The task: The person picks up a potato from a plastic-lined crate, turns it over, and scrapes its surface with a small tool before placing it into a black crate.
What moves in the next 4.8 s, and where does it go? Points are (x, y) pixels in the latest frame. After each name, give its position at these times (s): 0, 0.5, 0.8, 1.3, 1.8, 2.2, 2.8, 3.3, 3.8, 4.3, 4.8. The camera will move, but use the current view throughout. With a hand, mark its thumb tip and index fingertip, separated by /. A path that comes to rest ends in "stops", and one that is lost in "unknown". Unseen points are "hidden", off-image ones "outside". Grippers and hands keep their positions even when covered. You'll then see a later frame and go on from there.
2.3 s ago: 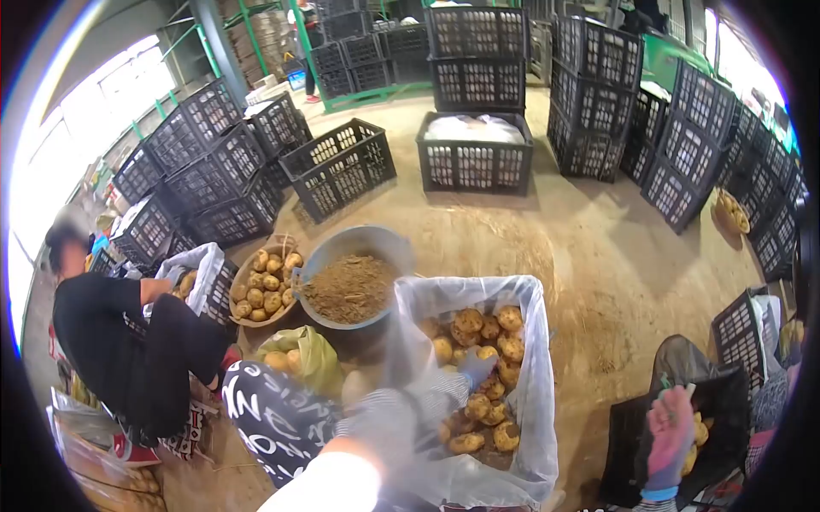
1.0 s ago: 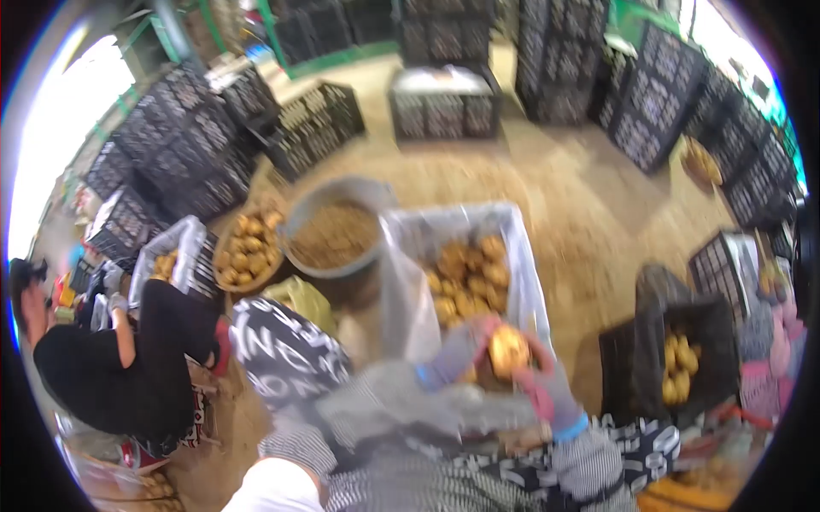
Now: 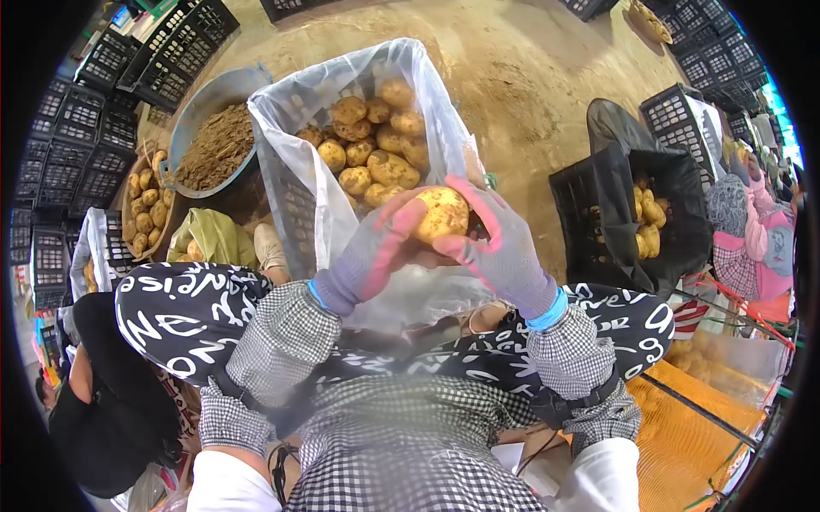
round yellow potato: (439, 214) (446, 225) (448, 223) (448, 212) (492, 220) hidden hidden hidden hidden hidden hidden
large dirt-speckled potato: hidden hidden hidden hidden (449, 223) (443, 218) (447, 209) (437, 236) (449, 218) (446, 226) (440, 241)
small scraping knife with green string: (475, 173) (465, 179) (472, 179) (478, 161) (496, 187) (508, 186) (526, 184) (474, 219) (475, 173) (473, 181) (476, 185)
left hand: (413, 199)/(444, 202) (430, 218)/(442, 218) (436, 225)/(438, 205) (444, 250)/(435, 183) (429, 205)/(437, 185) (446, 234)/(437, 214) (459, 246)/(440, 173) (425, 211)/(426, 193) (422, 201)/(427, 179) (427, 211)/(439, 207) (418, 211)/(427, 205)
right hand: (439, 240)/(457, 183) (440, 257)/(455, 188) (478, 211)/(469, 186) (457, 252)/(461, 175) (503, 217)/(488, 192) (703, 197)/(689, 181) (523, 204)/(515, 175) (450, 257)/(435, 216) (446, 262)/(460, 185) (445, 256)/(458, 193) (449, 262)/(455, 202)

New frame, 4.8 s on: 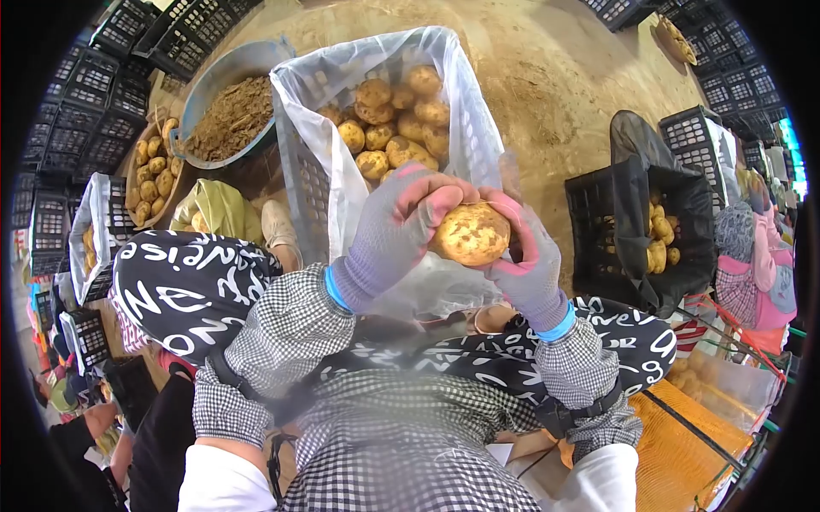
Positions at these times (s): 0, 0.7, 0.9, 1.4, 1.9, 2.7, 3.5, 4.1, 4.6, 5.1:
large dirt-speckled potato: (470, 234) (471, 229) (476, 236) (472, 204) (471, 210) (470, 227) (476, 225) (468, 200) (465, 215) (471, 217)
small scraping knife with green string: (510, 182) (496, 191) (497, 200) (502, 173) (501, 175) (499, 178) (507, 173) (536, 178) (486, 212) (522, 175)
left hand: (459, 201)/(461, 196) (461, 202)/(462, 207) (453, 200)/(474, 211) (438, 183)/(456, 172) (438, 187)/(456, 193) (479, 246)/(457, 180) (472, 215)/(458, 169) (464, 250)/(456, 161) (475, 253)/(458, 178) (461, 198)/(469, 184)
right hand: (474, 256)/(488, 197) (492, 225)/(481, 204) (499, 222)/(494, 205) (488, 224)/(489, 188) (508, 210)/(482, 206) (469, 259)/(490, 190) (469, 263)/(496, 185) (541, 226)/(548, 178) (509, 237)/(494, 201) (495, 229)/(507, 187)

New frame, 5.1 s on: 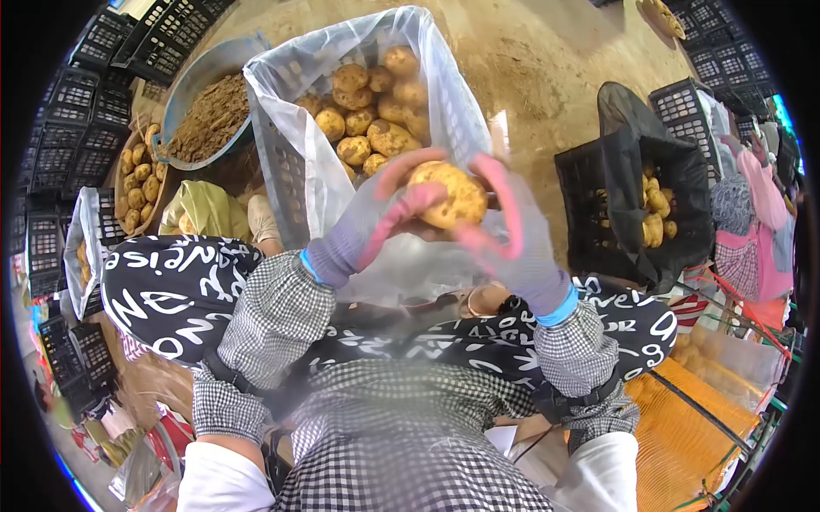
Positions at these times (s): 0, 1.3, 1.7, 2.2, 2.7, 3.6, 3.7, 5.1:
large dirt-speckled potato: (447, 195) (503, 173) (687, 177) hidden hidden hidden hidden hidden
long oval yellow potato: hidden hidden hidden hidden (457, 212) (476, 204) (478, 207) (450, 198)
small scraping knife with green string: (500, 147) hidden (643, 187) (581, 168) (484, 149) (507, 144) (517, 142) (523, 165)
left hand: (432, 175)/(444, 160) (436, 166)/(445, 164) (375, 228)/(373, 196) (418, 218)/(407, 204) (420, 184)/(473, 208) (451, 245)/(464, 152) (457, 252)/(465, 158) (456, 225)/(432, 164)
right hand: (474, 206)/(484, 161) (490, 196)/(504, 166) (701, 186)/(690, 166) unknown

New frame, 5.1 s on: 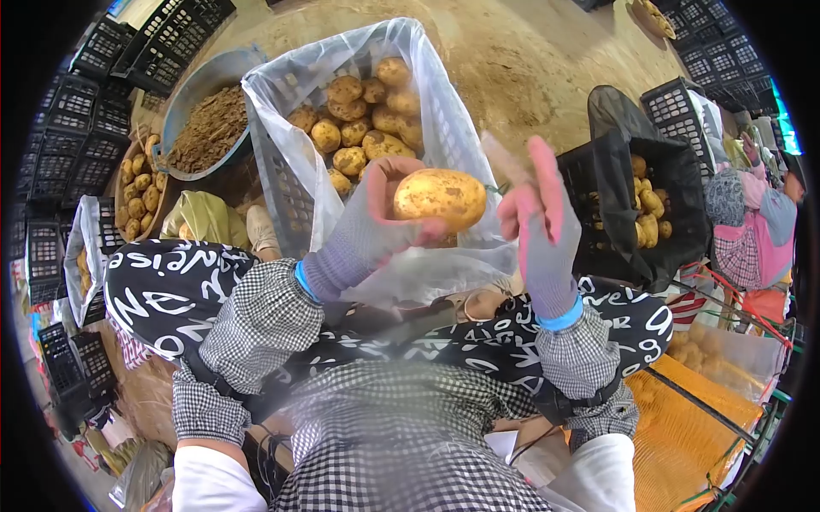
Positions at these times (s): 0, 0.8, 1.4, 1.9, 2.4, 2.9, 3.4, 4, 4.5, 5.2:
long oval yellow potato: (439, 200) (432, 201) (435, 200) (434, 198) (431, 195) (432, 197) (436, 222) (468, 199) (546, 177) hidden
mud-patched yellow potato: (325, 136) (325, 136) (325, 136) (325, 136) (325, 136) (325, 136) (325, 136) (325, 136) (325, 136) (380, 177)
small scraping knife with green string: (509, 166) (442, 201) (446, 200) (460, 195) (458, 194) (443, 205) (479, 147) (504, 185) (521, 211) (657, 129)
left hand: (445, 224)/(422, 169) (444, 217)/(418, 179) (449, 217)/(420, 183) (447, 214)/(420, 181) (442, 210)/(416, 183) (444, 213)/(416, 177) (403, 174)/(435, 217) (432, 194)/(437, 174) (425, 245)/(428, 233) (351, 157)/(342, 126)
right hand: (525, 190)/(526, 150) (471, 229)/(454, 192) (472, 228)/(462, 191) (480, 221)/(469, 184) (480, 223)/(465, 187) (473, 224)/(464, 188) (455, 243)/(465, 170) (503, 193)/(455, 189) (583, 172)/(549, 165) (666, 155)/(655, 136)

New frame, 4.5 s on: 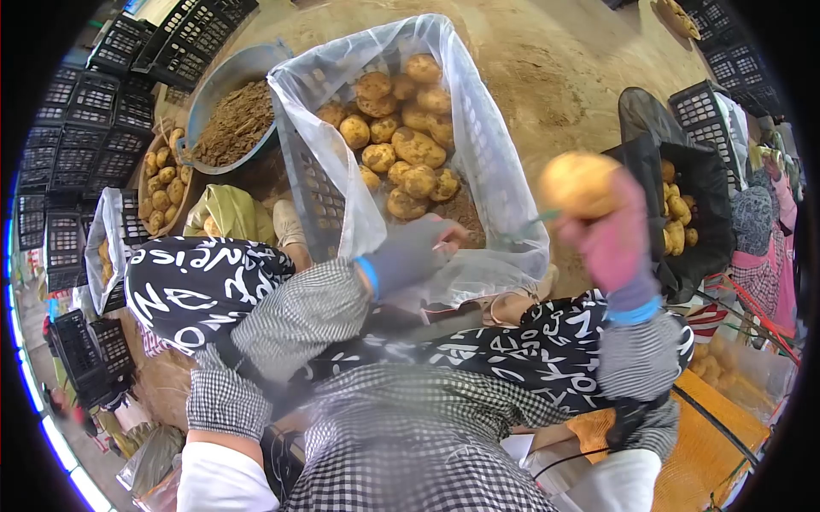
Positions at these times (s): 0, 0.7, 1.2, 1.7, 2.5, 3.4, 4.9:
mud-patched yellow potato: (355, 131) (415, 177) (461, 217) (459, 224) (457, 202) (459, 219) (474, 216)
small scraping knife with green string: (553, 218) (690, 138) (481, 175) hidden hidden (470, 176) (480, 154)
left hand: (455, 247)/(458, 236) (380, 154)/(371, 123) (488, 239)/(461, 190) (452, 209)/(443, 186) (480, 237)/(457, 164) (447, 183)/(446, 189) (475, 250)/(470, 182)
right hand: (617, 181)/(583, 171) (698, 166)/(688, 145) (457, 265)/(472, 182) (457, 256)/(451, 211) (484, 208)/(467, 185) (461, 256)/(464, 190) (483, 241)/(482, 173)

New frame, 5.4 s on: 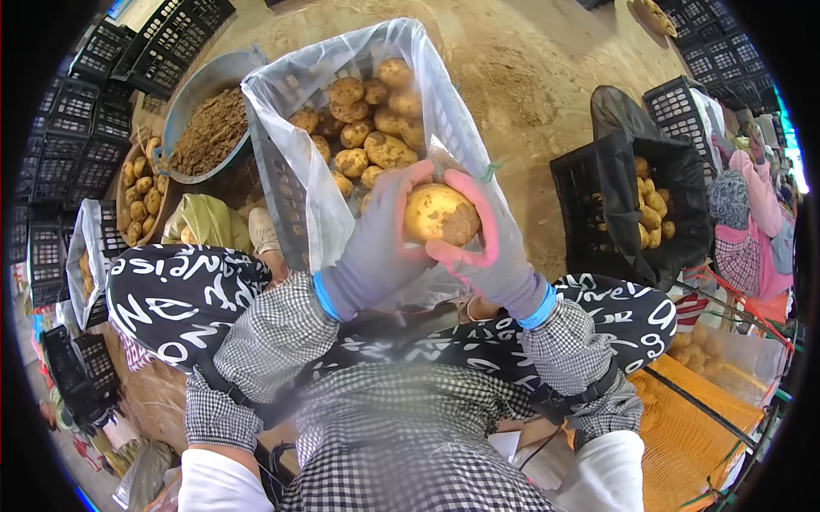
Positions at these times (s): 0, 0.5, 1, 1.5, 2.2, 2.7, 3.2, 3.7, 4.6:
mud-patched yellow potato: (441, 215) (439, 217) (436, 222) (437, 235) (440, 231) (427, 216) (425, 213) stops
small scraping knife with green string: (443, 159) hidden hidden hidden (472, 179) (461, 191) (456, 192) (448, 196) (440, 201)
left hand: (444, 245)/(431, 180) (449, 252)/(429, 182) (456, 251)/(422, 191) (458, 264)/(434, 204) (464, 261)/(443, 195) (449, 250)/(434, 195) (446, 246)/(428, 188) (446, 240)/(433, 189) (445, 237)/(430, 191)
right hand: (431, 247)/(452, 175) (448, 219)/(459, 187) (462, 203)/(454, 191) (457, 219)/(459, 211) (472, 210)/(457, 205) (488, 211)/(474, 176) (487, 211)/(465, 185) (478, 215)/(459, 189) (473, 219)/(455, 195)

